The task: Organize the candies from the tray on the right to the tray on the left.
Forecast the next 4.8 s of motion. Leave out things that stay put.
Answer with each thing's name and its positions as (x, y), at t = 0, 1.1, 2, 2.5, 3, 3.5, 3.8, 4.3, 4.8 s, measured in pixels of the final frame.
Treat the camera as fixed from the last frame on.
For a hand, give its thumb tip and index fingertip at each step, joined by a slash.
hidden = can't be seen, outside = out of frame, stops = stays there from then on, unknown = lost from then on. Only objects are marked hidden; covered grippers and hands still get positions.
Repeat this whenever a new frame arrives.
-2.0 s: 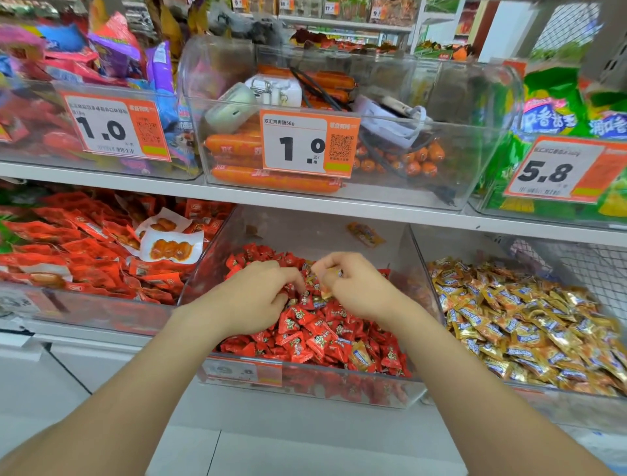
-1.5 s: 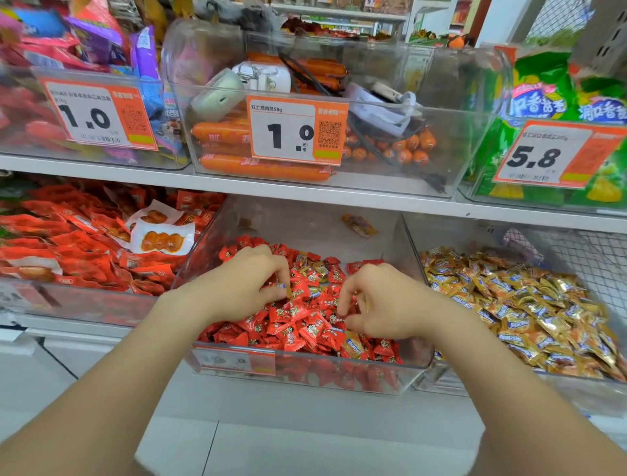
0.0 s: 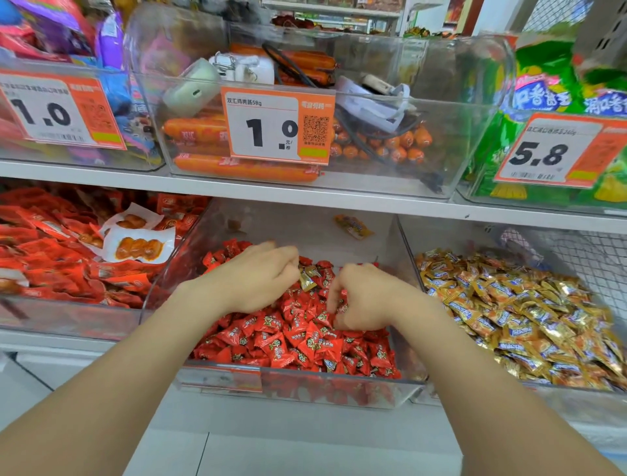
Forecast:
handful of gold-wrapped candies: hidden hidden hidden hidden (276, 254) (288, 271) (293, 280) (279, 263) (261, 278)
handful of gold-wrapped candies: (342, 303) (328, 314) (353, 331) (350, 306) (347, 283) (335, 280) (329, 279) (320, 277) (322, 284)
left hand: (297, 266)/(286, 280) (317, 253)/(301, 265) (319, 257)/(292, 277) (313, 323)/(315, 319) (298, 243)/(266, 271) (309, 280)/(293, 272) (303, 293)/(292, 277) (275, 257)/(274, 256) (264, 269)/(262, 270)
right hand: (335, 322)/(332, 312) (327, 314)/(339, 310) (333, 368)/(348, 357) (331, 319)/(366, 316) (336, 286)/(339, 300) (314, 271)/(319, 256) (308, 279)/(310, 270) (303, 263)/(304, 267) (307, 265)/(313, 278)

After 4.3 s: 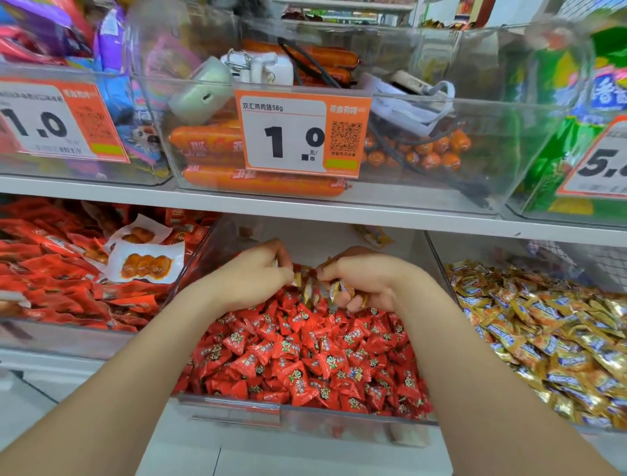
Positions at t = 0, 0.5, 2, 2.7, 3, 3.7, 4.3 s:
handful of gold-wrapped candies: (296, 279) (277, 298) (304, 282) (555, 307) hidden hidden hidden
handful of gold-wrapped candies: (340, 292) (343, 303) (361, 346) hidden hidden hidden hidden
left hand: (291, 273)/(290, 271) (281, 288)/(278, 289) (297, 273)/(297, 282) (548, 289)/(555, 295) (550, 318)/(513, 288) (297, 284)/(308, 259) (289, 311)/(297, 297)
right hand: (322, 278)/(321, 281) (327, 282)/(333, 296) (347, 362)/(359, 366) (531, 300)/(528, 281) (598, 294)/(567, 289) (346, 293)/(341, 286) (326, 305)/(322, 289)

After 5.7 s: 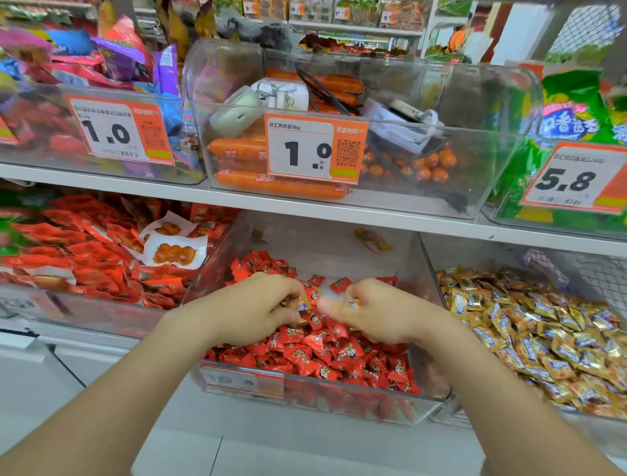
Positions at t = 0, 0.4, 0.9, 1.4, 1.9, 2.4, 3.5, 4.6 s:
handful of gold-wrapped candies: (298, 305) (292, 274) (296, 271) (292, 267) (289, 264) (286, 261) hidden hidden
left hand: (303, 314)/(294, 314) (291, 269)/(299, 273) (310, 249)/(309, 263) (320, 281)/(308, 279) (305, 267)/(292, 271) (293, 262)/(291, 259) (298, 298)/(303, 291) (297, 318)/(300, 310)
right hand: (318, 303)/(359, 319) (324, 281)/(326, 283) (340, 305)/(331, 297) (330, 273)/(339, 284) (311, 303)/(321, 295) (332, 301)/(332, 294) (323, 303)/(329, 295) (347, 294)/(349, 274)

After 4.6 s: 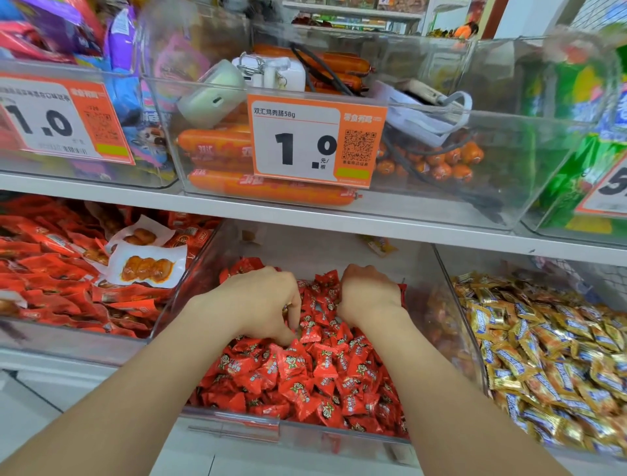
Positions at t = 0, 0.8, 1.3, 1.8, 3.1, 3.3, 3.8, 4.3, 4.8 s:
handful of gold-wrapped candies: hidden hidden hidden hidden (294, 308) (296, 288) (508, 344) hidden hidden
gold-wrapped candy: hidden (298, 336) (313, 318) (321, 286) (351, 287) (357, 284) hidden hidden hidden
left hand: (294, 338)/(297, 328) (287, 327)/(287, 317) (268, 329)/(285, 315) (302, 291)/(284, 295) (289, 319)/(286, 295) (305, 300)/(290, 281) (573, 359)/(532, 359) (567, 329)/(521, 289) (280, 328)/(258, 305)
right hand: (350, 305)/(352, 282) (301, 341)/(315, 334) (310, 333)/(314, 310) (304, 294)/(331, 297) (336, 294)/(359, 300) (343, 293)/(343, 303) (529, 310)/(538, 298) (601, 314)/(580, 300) (340, 363)/(333, 341)

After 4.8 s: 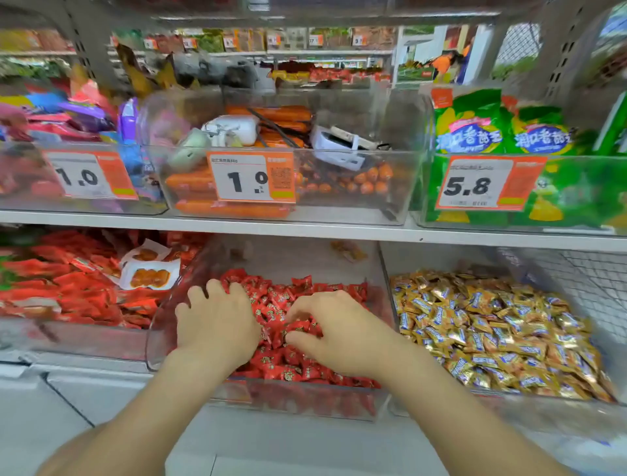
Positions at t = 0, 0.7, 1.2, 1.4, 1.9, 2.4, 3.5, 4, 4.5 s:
scoop of red-wrapped candies: hidden hidden hidden hidden (253, 345) (290, 302) hidden hidden hidden
handful of gold-wrapped candies: hidden hidden hidden hidden hidden hidden (290, 301) (297, 301) (305, 301)
handful of gold-wrapped candies: hidden hidden hidden hidden hidden hidden (243, 348) (245, 331) hidden
left hand: (248, 315)/(232, 300) (248, 384)/(232, 299) (249, 327)/(255, 306) (218, 357)/(221, 330) (232, 383)/(233, 351) (272, 318)/(276, 291) (248, 371)/(244, 341) (239, 343)/(244, 323) (225, 335)/(229, 342)
right hand: (289, 335)/(287, 321) (293, 319)/(288, 285) (301, 328)/(282, 319) (263, 367)/(253, 342) (263, 397)/(258, 332) (300, 314)/(301, 283) (281, 307)/(278, 315) (269, 324)/(258, 314) (309, 305)/(316, 301)

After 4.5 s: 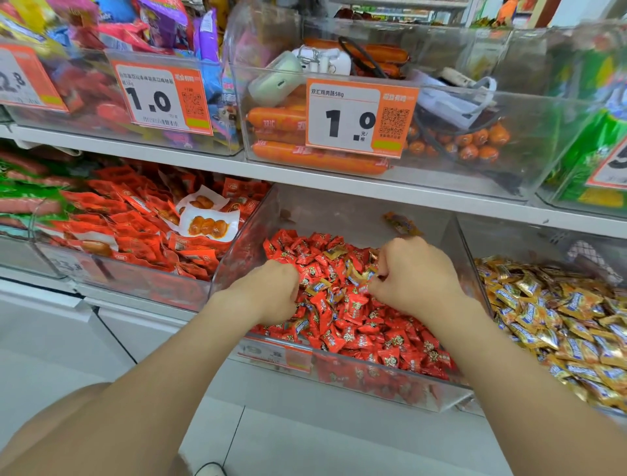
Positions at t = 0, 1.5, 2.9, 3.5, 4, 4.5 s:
handful of gold-wrapped candies: (372, 275) hidden hidden hidden hidden (391, 247)
left hand: (280, 297)/(284, 305) (305, 292)/(271, 306) (294, 280)/(300, 277) (308, 278)/(289, 294) (304, 325)/(289, 320) (306, 271)/(282, 293)
right hand: (377, 279)/(385, 276) (318, 350)/(300, 343) (324, 315)/(329, 303) (310, 315)/(333, 318) (318, 306)/(339, 314) (382, 241)/(370, 244)

